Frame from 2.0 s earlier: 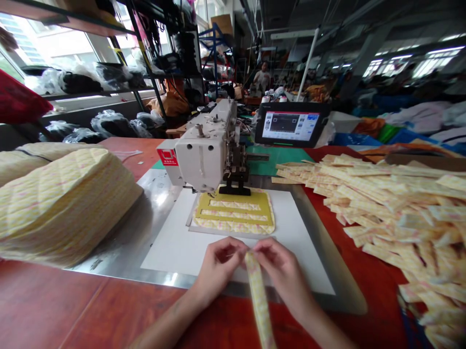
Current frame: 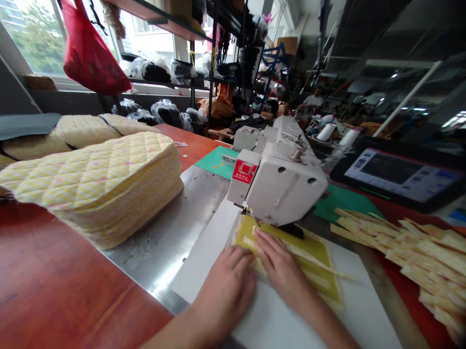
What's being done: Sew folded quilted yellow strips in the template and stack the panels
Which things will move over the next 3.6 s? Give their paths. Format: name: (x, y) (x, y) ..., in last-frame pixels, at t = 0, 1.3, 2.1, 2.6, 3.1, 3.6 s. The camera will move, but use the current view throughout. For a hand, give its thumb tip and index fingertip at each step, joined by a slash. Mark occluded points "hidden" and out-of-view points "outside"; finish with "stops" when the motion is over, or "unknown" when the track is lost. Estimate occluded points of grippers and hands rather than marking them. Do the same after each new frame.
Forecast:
yellow fabric strip: (302, 256) (292, 239) (290, 244) (263, 233) (245, 221) (241, 222)
left hand: (254, 270)/(264, 262) (253, 239)/(254, 241) (256, 253)/(260, 253) (250, 256)/(256, 249) (255, 267)/(258, 260) (255, 264)/(259, 261)
right hand: (261, 249)/(252, 232) (275, 249)/(263, 231) (283, 262)/(269, 242) (361, 270)/(346, 276) outside/(409, 323) outside

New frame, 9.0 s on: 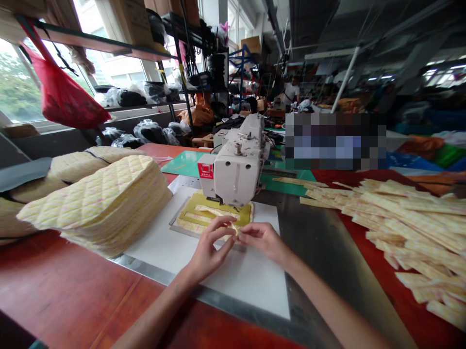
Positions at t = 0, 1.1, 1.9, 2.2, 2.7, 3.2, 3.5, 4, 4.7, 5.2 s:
yellow fabric strip: (221, 214) (216, 216) (216, 215) (217, 216) (217, 215) (217, 207) stops
left hand: (235, 237)/(239, 239) (231, 231)/(231, 232) (232, 231)/(230, 229) (234, 229)/(232, 232) (241, 236)/(240, 236) (236, 225)/(237, 227) (237, 223)/(237, 224) (234, 222)/(238, 221) (231, 217)/(238, 217) (232, 216)/(237, 217)
right hand: (238, 239)/(235, 234) (236, 231)/(238, 230) (234, 232)/(232, 230) (237, 229)/(236, 230) (250, 225)/(245, 224) (261, 214)/(254, 216) (260, 215)/(254, 220) (257, 217)/(255, 225) (245, 227)/(238, 218) (243, 227)/(239, 220)

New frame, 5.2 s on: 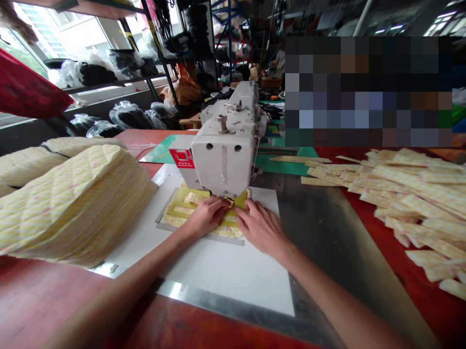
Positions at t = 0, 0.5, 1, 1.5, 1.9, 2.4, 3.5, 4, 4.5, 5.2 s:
yellow fabric strip: (206, 199) (208, 198) (205, 198) (203, 200) (200, 201) (198, 199) (203, 199) (211, 204) (228, 210) (272, 227)
left hand: (225, 207)/(232, 207) (226, 210)/(234, 210) (227, 212)/(236, 210) (222, 209)/(233, 208) (225, 213)/(235, 211) (217, 212)/(229, 208) (211, 207)/(223, 204) (220, 214)/(227, 213) unknown
right hand: (239, 218)/(234, 210) (248, 212)/(239, 211) (243, 219)/(234, 218) (243, 216)/(232, 211) (242, 218)/(232, 211) (244, 218)/(232, 211) (242, 216)/(232, 215) (249, 223)/(242, 224) (253, 222)/(247, 217) (357, 229)/(285, 233)

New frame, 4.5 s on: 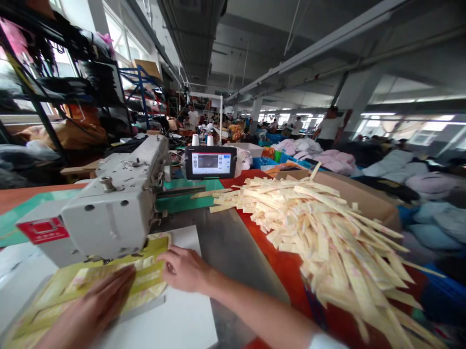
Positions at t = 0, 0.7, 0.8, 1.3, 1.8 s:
yellow fabric strip: (115, 269) (149, 261) stops
right hand: (165, 271)/(158, 268) (207, 236)/(162, 262) (206, 236)/(163, 262) (216, 236)/(191, 265) (254, 234)/(181, 273)

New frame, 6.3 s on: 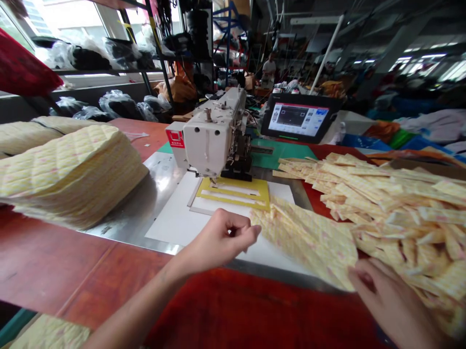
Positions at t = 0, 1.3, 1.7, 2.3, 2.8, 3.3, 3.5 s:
quilted yellow panel: (307, 240) outside hidden hidden hidden hidden hidden
quilted yellow panel: (55, 157) outside (28, 152) (234, 235) (234, 194) stops
left hand: (265, 229)/(248, 248) (66, 166)/(57, 166) (106, 194)/(118, 199) (193, 249)/(210, 237) (199, 206)/(206, 206) stops

